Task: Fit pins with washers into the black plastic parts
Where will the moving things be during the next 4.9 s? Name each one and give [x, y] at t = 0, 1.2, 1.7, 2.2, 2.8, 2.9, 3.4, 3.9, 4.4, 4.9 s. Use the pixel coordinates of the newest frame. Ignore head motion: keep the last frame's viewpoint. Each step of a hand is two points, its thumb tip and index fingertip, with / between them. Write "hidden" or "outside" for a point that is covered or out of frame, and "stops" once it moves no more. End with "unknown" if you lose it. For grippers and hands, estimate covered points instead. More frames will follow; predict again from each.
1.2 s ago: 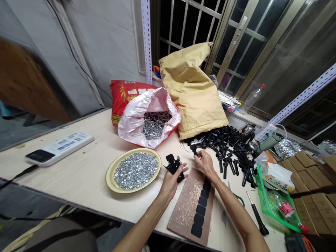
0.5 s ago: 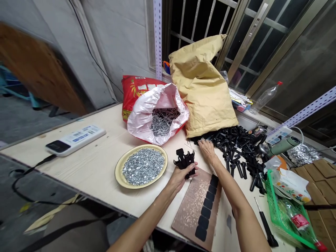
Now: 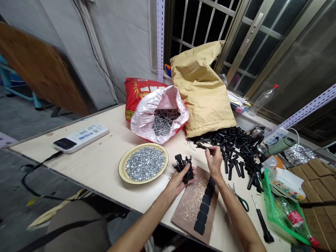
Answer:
bunch of black plastic parts: [184, 167] [183, 161] [183, 161] [181, 160] [187, 163] [188, 163] [185, 163] [183, 160] [187, 161] [186, 160]
left hand: [192, 164]/[191, 165] [191, 165]/[188, 162] [192, 165]/[187, 162] [191, 164]/[187, 161] [197, 170]/[194, 165] [196, 170]/[194, 165] [194, 167]/[191, 164] stops
right hand: [207, 150]/[205, 148] [206, 145]/[209, 138] [200, 146]/[195, 146] [199, 150]/[195, 148] [200, 145]/[202, 141] [198, 147]/[199, 144] [189, 142]/[185, 143] [192, 144]/[189, 144] [199, 149]/[204, 138] [196, 150]/[192, 149]

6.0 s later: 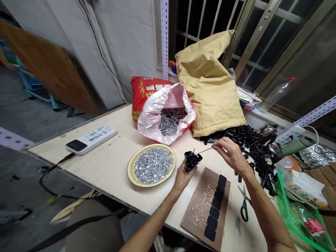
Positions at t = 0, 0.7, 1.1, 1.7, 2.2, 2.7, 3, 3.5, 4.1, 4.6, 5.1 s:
bunch of black plastic parts: [192, 160] [193, 161] [192, 160] [190, 159] [203, 171] [212, 172] [205, 169] [212, 168] [206, 162] [206, 162] [203, 162]
thin metal pins: hidden hidden hidden [190, 124] [214, 161] [224, 169] hidden hidden hidden hidden hidden
left hand: [196, 167]/[194, 160] [198, 167]/[196, 161] [197, 165]/[194, 159] [196, 165]/[193, 158] [204, 174]/[204, 167] [213, 181]/[212, 172] [215, 180]/[211, 175] [220, 177]/[215, 172] [206, 168]/[204, 165] [210, 167]/[206, 163] [205, 168]/[202, 159]
right hand: [213, 146]/[210, 148] [192, 136]/[190, 134] [172, 130]/[172, 132] [190, 123]/[186, 123] [225, 155]/[218, 158] [227, 167]/[219, 169] [224, 171]/[220, 151] [217, 165]/[209, 158] [205, 158]/[201, 158] [204, 159]/[203, 148] [202, 166]/[201, 151]

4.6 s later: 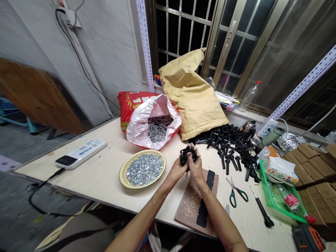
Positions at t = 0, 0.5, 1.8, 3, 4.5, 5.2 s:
bunch of black plastic parts: [188, 155] [186, 156] [182, 158] stops
black plastic part with pin: hidden hidden hidden [189, 172] [203, 187] [206, 190]
left hand: [193, 159]/[191, 158] [189, 162]/[187, 155] [183, 159]/[182, 155] [151, 170]/[155, 173] [179, 175]/[178, 173] [184, 178]/[183, 177]
right hand: [186, 152]/[187, 145] [185, 158]/[185, 148] [183, 152]/[184, 154] [183, 173]/[178, 171] [185, 179]/[184, 180] [186, 181]/[186, 183]

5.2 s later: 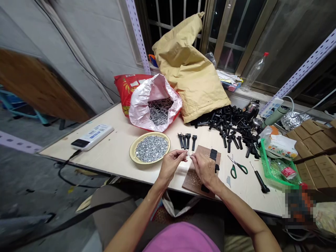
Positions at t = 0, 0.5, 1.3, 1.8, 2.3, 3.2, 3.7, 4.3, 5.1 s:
black plastic part with pin: [209, 164] [209, 165] [234, 165] [229, 183] [234, 164] [197, 211] hidden hidden hidden
left hand: [188, 153]/[188, 153] [190, 153]/[189, 153] [199, 163]/[200, 158] [195, 173]/[203, 164] [194, 173]/[203, 164] [193, 173]/[202, 163] [188, 164]/[193, 156] [160, 147]/[163, 148] [157, 144]/[156, 147]
right hand: [191, 156]/[191, 158] [192, 157]/[192, 159] [218, 157]/[216, 157] [213, 177]/[211, 182] [217, 164]/[214, 169] [195, 195]/[192, 196] [188, 188]/[186, 194] [192, 145]/[191, 147] [183, 142]/[179, 143]

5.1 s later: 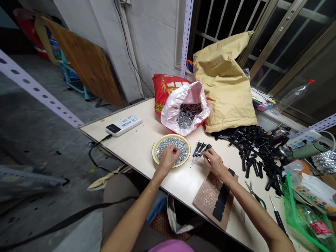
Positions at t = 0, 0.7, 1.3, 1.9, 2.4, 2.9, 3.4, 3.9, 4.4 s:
black plastic part with pin: [207, 156] [215, 172] [220, 178] [228, 186] [230, 193] [231, 194] stops
small metal washers: [177, 150] [193, 159] [199, 163] [206, 170] [211, 177] stops
left hand: [178, 151]/[177, 154] [196, 159]/[191, 159] [201, 166]/[198, 162] [209, 170]/[205, 169] [214, 176]/[211, 175] [217, 179]/[213, 178] [218, 180]/[212, 179] [215, 179]/[211, 182] [215, 177]/[211, 181]
right hand: [204, 156]/[199, 155] [202, 164]/[195, 159] [204, 170]/[199, 167] [212, 175]/[209, 175] [213, 179]/[211, 179] [215, 182]/[211, 180] [214, 183]/[212, 182] stops

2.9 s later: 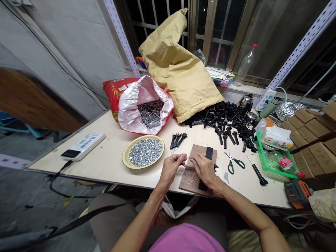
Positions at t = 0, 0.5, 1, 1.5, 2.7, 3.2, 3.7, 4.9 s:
right hand: [191, 160]/[188, 160] [190, 160]/[189, 161] [192, 160]/[191, 162] [192, 160]/[191, 162] [193, 161]/[193, 163] [192, 159]/[194, 164] [196, 160]/[195, 165] [196, 159]/[195, 161]

